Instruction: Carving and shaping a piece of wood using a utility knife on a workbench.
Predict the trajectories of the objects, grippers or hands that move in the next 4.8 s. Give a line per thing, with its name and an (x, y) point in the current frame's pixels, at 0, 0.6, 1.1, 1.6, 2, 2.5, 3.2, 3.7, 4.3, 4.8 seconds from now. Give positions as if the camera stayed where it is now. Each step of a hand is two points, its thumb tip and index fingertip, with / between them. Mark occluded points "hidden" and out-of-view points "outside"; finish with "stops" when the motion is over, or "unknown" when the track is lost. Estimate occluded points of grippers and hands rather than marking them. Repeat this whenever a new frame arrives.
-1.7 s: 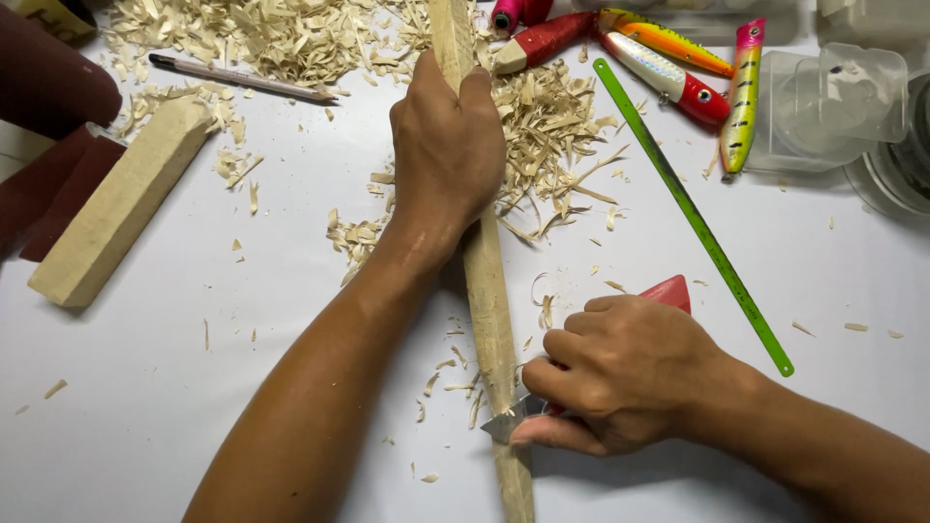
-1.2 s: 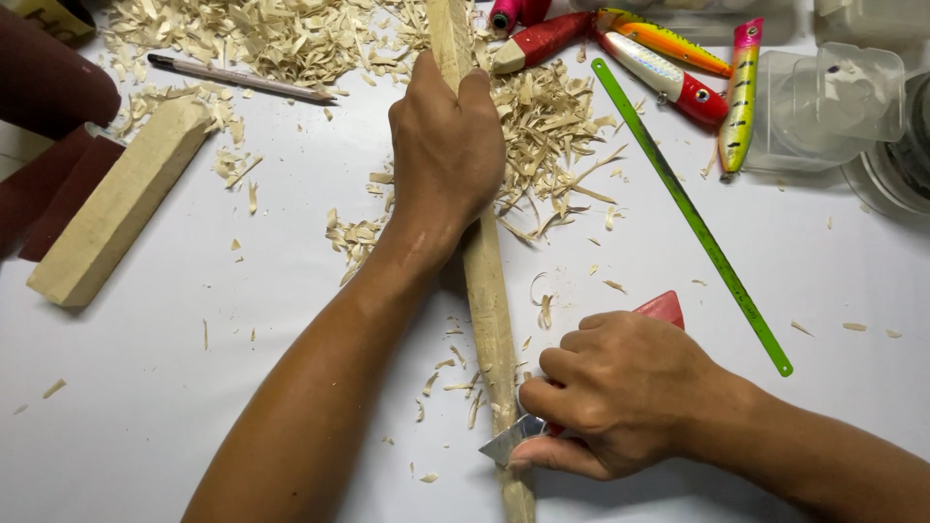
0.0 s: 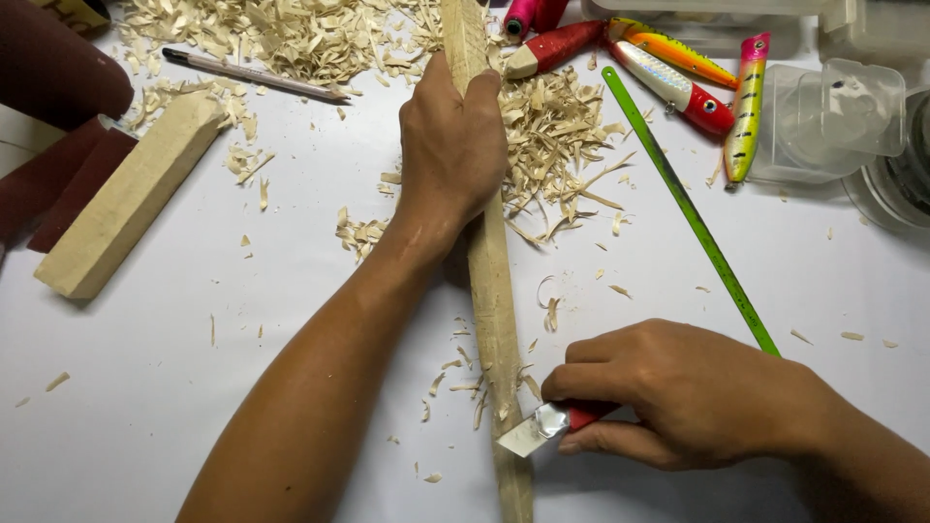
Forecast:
red utility knife: (589, 410) (588, 365) (582, 355) (590, 360) (600, 365) (610, 375) (617, 375) (619, 374) (630, 395) (625, 396)
left hand: (486, 72)/(496, 89) (489, 70)/(491, 96) (485, 50)/(487, 89) (488, 52)/(493, 85) (489, 55)/(493, 86) (486, 53)/(493, 86) (489, 56)/(495, 81) (489, 57)/(494, 84) (490, 57)/(487, 79) (493, 61)/(479, 69)
right hand: (560, 441)/(557, 409) (503, 394)/(568, 381) (497, 370)/(558, 369) (501, 380)/(560, 372) (504, 387)/(563, 379) (522, 394)/(580, 388) (511, 378)/(578, 390) (507, 383)/(581, 394) (517, 398)/(583, 405) (506, 391)/(573, 405)

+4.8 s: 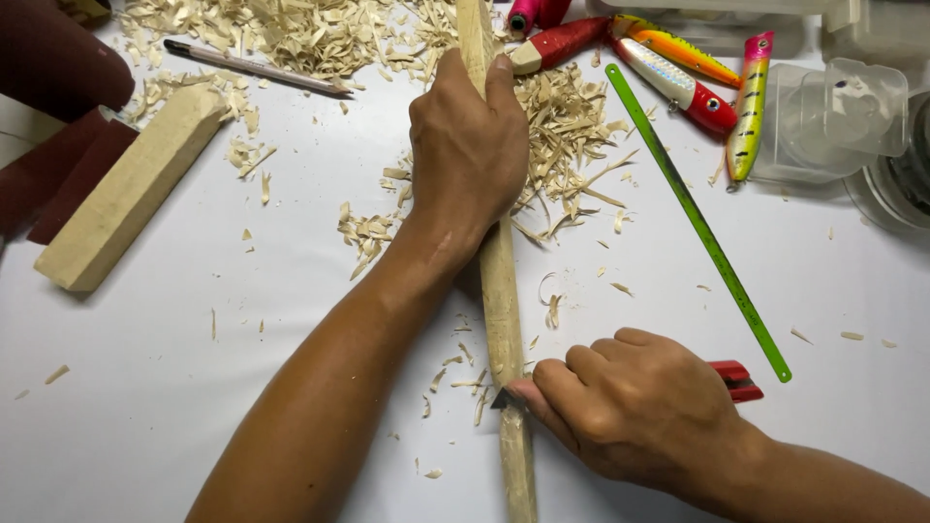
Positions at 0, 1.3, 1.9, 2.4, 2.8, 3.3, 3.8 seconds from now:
red utility knife: (628, 391) (648, 395) (650, 388) (651, 384) (654, 387) (641, 412) (632, 412)
left hand: (498, 55)/(484, 63) (501, 60)/(485, 74) (503, 58)/(486, 72) (506, 60)/(493, 78) (503, 58)/(483, 68) (509, 60)/(493, 70) (505, 57)/(500, 79)
right hand: (508, 386)/(576, 400) (530, 395)/(594, 406) (536, 401)/(600, 399) (541, 401)/(600, 397) (541, 439)/(606, 403) (602, 432)/(569, 390) (544, 486)/(597, 432)

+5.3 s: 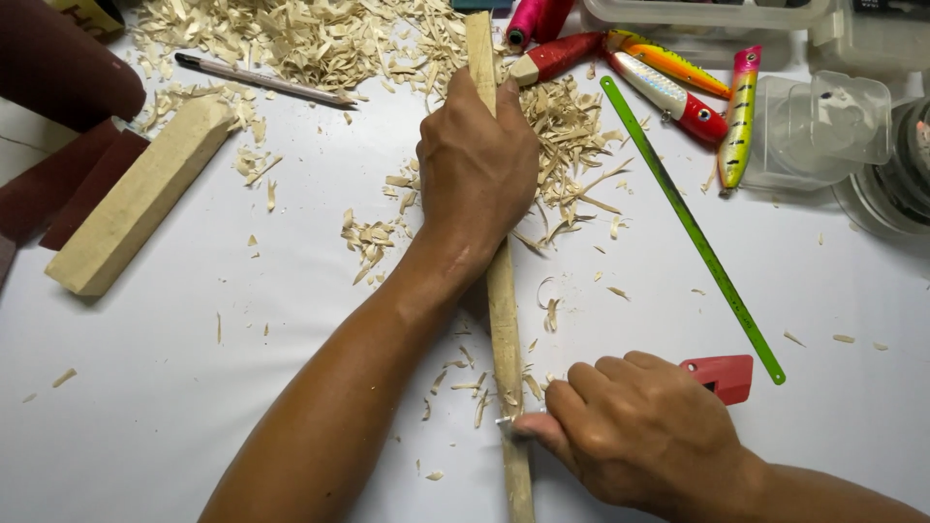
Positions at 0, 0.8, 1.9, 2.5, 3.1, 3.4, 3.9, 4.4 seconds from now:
red utility knife: (625, 402) (619, 397) (606, 393) (594, 371) (590, 360) stops
left hand: (505, 81)/(491, 90) (504, 80)/(497, 100) (503, 74)/(500, 101) (499, 71)/(503, 105) (501, 69)/(503, 107) (501, 69)/(505, 103) (504, 69)/(509, 95) (505, 70)/(512, 105)
right hand: (512, 429)/(585, 428) (514, 416)/(581, 416) (516, 414)/(573, 413) (510, 395)/(563, 390) (508, 393)/(562, 382) (511, 400)/(562, 388) stops

